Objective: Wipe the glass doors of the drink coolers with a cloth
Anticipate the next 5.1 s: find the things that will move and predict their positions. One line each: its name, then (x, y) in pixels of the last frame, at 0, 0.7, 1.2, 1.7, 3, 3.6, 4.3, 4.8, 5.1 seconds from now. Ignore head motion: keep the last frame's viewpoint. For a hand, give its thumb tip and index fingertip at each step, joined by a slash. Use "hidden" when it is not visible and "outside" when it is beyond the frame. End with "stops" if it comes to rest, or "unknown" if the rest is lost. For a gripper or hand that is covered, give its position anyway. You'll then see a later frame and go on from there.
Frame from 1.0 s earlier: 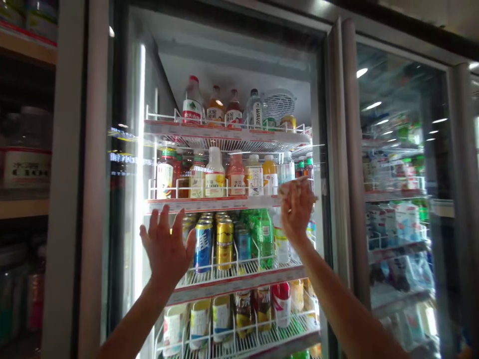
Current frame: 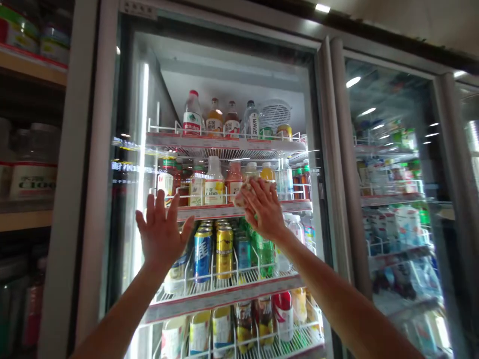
beige patterned cloth: (250, 192) (278, 155) (247, 141) (168, 150) (239, 211) (254, 240) (305, 219) (274, 240) (308, 217)
left hand: (192, 217)/(178, 195) (191, 220)/(178, 197) (179, 229)/(165, 206) (128, 256)/(115, 231) (197, 260)/(191, 237) (206, 255)/(200, 234) stops
right hand: (256, 200)/(254, 182) (264, 169)/(268, 153) (238, 155)/(241, 138) (167, 171)/(160, 155) (236, 239)/(228, 223) (259, 253)/(249, 238) (296, 236)/(299, 218) (280, 251)/(280, 232) (297, 233)/(305, 215)

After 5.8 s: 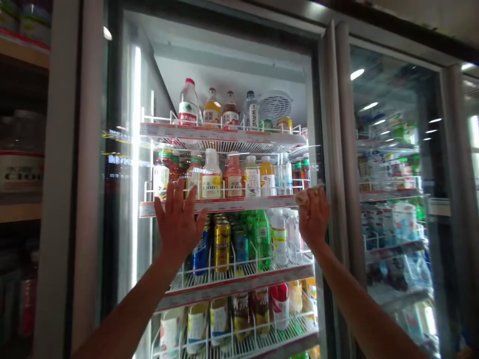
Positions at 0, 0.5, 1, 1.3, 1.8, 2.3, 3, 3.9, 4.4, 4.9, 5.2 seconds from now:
beige patterned cloth: (308, 195) (306, 176) (284, 169) (292, 156) (288, 144) (249, 143) (159, 151) (184, 209) (222, 191) (237, 212) (255, 204)
left hand: (206, 211)/(196, 187) (206, 209)/(196, 185) (206, 210)/(197, 187) (205, 211)/(197, 187) (187, 195)/(176, 171) (181, 195)/(170, 170) (115, 223)/(102, 197) (133, 251)/(125, 226) (176, 244)/(169, 222) (195, 243)/(190, 220) (209, 238)/(205, 216)
right hand: (295, 209)/(300, 191) (293, 190)/(299, 173) (279, 182)/(281, 166) (282, 171)/(281, 154) (276, 159)/(279, 143) (243, 160)/(244, 143) (155, 175)/(141, 158) (187, 236)/(167, 225) (220, 224)/(208, 208) (238, 233)/(229, 218) (252, 232)/(245, 217)

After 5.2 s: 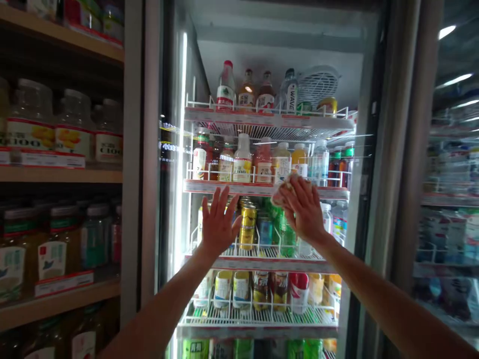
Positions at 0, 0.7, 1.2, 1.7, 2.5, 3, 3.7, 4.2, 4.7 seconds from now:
beige patterned cloth: (287, 190) (317, 213) (354, 207) (347, 196) (217, 212) (220, 212) (245, 215) (208, 213) (200, 207)
left hand: (241, 216)/(239, 195) (253, 216)/(252, 195) (252, 220)/(250, 200) (254, 222)/(250, 203) (242, 226)/(233, 209) (241, 224)/(230, 206) (246, 231)/(246, 212) (228, 227)/(219, 210) (220, 219)/(211, 202)
right hand: (282, 217)/(275, 202) (316, 225)/(310, 210) (345, 227)/(348, 209) (329, 216)/(340, 196) (328, 232)/(332, 208) (325, 227)/(328, 209) stops

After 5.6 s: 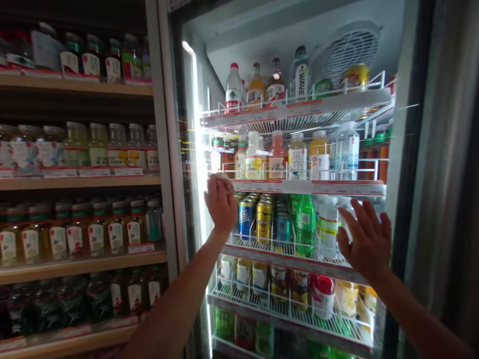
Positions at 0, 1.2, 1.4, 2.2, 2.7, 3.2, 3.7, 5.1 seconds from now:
beige patterned cloth: (221, 182) (198, 168) (245, 160) (213, 134) (215, 121) (260, 119) (277, 138) (280, 172)
left hand: (231, 194)/(223, 180) (217, 176)/(209, 164) (247, 176)/(246, 160) (233, 143)/(225, 130) (236, 132)/(228, 119) (269, 138)/(269, 121) (271, 151)/(275, 135) (264, 179)/(274, 163)
right hand: (338, 226)/(339, 208) (336, 210)/(341, 188) (332, 194)/(339, 172) stops

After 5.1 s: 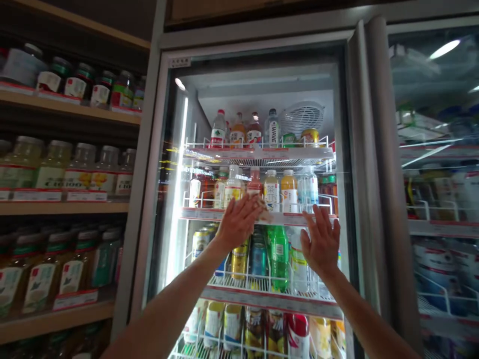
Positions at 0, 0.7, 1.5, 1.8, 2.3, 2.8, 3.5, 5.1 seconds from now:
beige patterned cloth: (256, 206) (240, 199) (206, 197) (223, 209) (200, 190) (226, 210) (199, 201) (272, 236)
left hand: (242, 213)/(251, 199) (244, 215)/(247, 200) (218, 213)/(219, 197) (226, 223)/(234, 209) (219, 208)/(218, 191) (228, 224)/(232, 207) (212, 216)/(214, 199) (204, 263)/(197, 235)
right hand: (301, 229)/(302, 211) (301, 229)/(303, 210) (301, 229)/(302, 211) (301, 230)/(302, 212) (301, 229)/(303, 211) (301, 230)/(303, 214) (302, 231)/(303, 213) (265, 269)/(263, 254)

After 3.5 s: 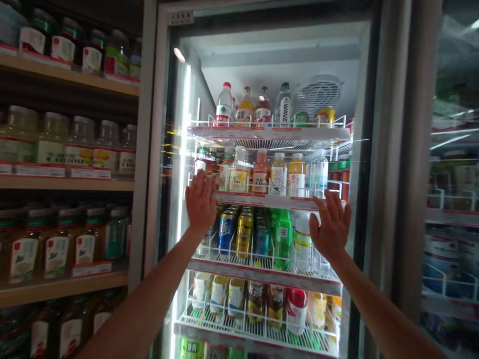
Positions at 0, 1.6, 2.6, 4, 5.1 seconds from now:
beige patterned cloth: (206, 181) (280, 218) (328, 244) (323, 240) hidden
left hand: (219, 197)/(221, 180) (212, 241)/(204, 215) (209, 238)/(199, 220) (210, 240)/(199, 222) unknown
right hand: (311, 214)/(314, 196) (271, 249)/(270, 235) (323, 253)/(321, 235) (299, 253)/(304, 236) unknown

